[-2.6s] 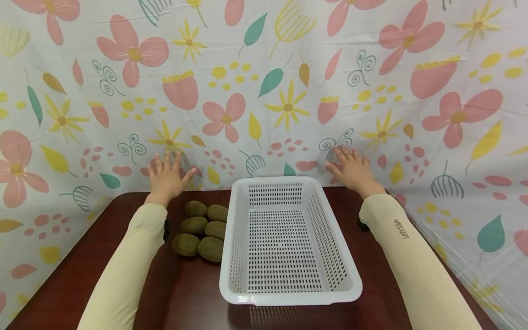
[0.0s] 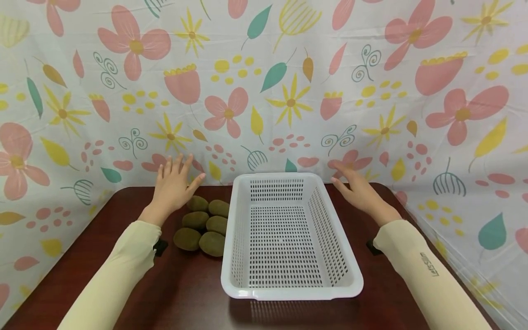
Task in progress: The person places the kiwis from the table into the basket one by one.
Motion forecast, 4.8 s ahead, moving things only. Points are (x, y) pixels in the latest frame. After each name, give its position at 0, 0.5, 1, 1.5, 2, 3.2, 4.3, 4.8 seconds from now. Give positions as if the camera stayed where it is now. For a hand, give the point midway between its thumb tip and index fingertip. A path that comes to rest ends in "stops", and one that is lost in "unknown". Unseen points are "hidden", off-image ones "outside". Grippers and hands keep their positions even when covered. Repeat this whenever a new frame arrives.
right hand: (339, 171) (341, 185) (343, 198) (344, 205) (343, 211) stops

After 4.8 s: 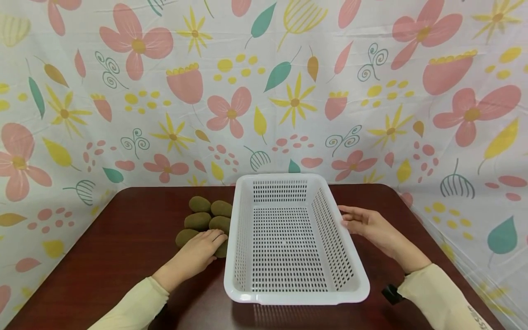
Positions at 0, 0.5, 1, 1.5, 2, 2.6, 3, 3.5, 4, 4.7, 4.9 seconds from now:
brown kiwi: (217, 247) (217, 245) (216, 239) (211, 229) (212, 215) (223, 197) (237, 186) (250, 172) (268, 167) (283, 180) (287, 190)
left hand: (229, 248) (227, 246) (225, 241) (219, 230) (220, 216) (234, 198) (249, 186) (261, 171) (281, 165) (295, 179) (298, 188)

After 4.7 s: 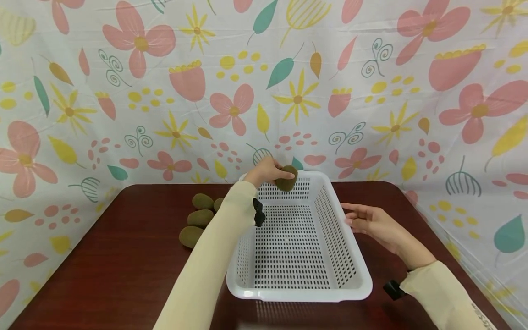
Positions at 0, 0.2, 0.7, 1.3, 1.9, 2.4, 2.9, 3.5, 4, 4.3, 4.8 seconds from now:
brown kiwi: (285, 178) (289, 187) (293, 200) (298, 207) (303, 209) (291, 210) stops
left hand: (298, 177) (301, 186) (302, 194) (310, 204) (313, 204) (306, 199) (299, 181) (281, 170) (255, 161) (234, 164) (207, 180)

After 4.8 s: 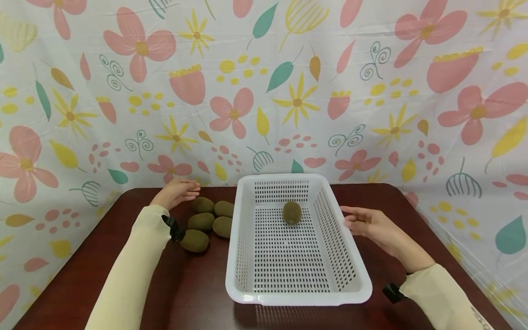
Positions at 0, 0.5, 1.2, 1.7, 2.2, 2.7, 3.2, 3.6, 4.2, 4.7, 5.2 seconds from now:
brown kiwi: (203, 205) (203, 205) (204, 206) (204, 207) (202, 205) (202, 201) (208, 192) (219, 179) (256, 165) (269, 178) (271, 191)
left hand: (207, 183) (205, 195) (209, 201) (212, 202) (209, 201) (207, 195) (211, 185) (223, 172) (263, 160) (277, 170) (281, 184)

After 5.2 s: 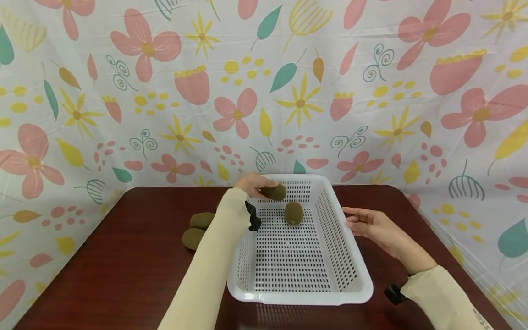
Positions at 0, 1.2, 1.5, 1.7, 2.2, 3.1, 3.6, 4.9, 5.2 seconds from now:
brown kiwi: (273, 191) (279, 206) stops
left hand: (283, 184) (284, 198) (285, 198) (285, 196) (280, 190) (255, 166) (237, 178) (235, 201) (236, 202)

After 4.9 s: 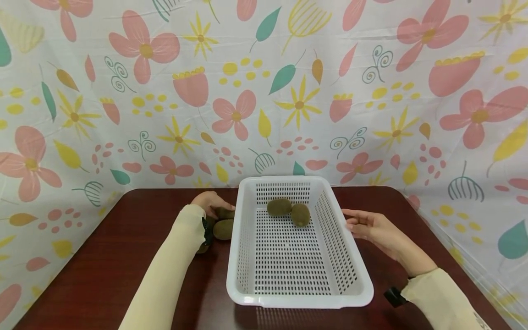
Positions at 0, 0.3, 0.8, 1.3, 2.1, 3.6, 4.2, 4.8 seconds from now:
brown kiwi: (225, 213) (225, 212) (225, 211) (225, 209) (223, 190) (296, 187) (309, 214) (310, 235)
left hand: (234, 202) (235, 204) (237, 205) (235, 203) (228, 182) (299, 182) (316, 209) (314, 231)

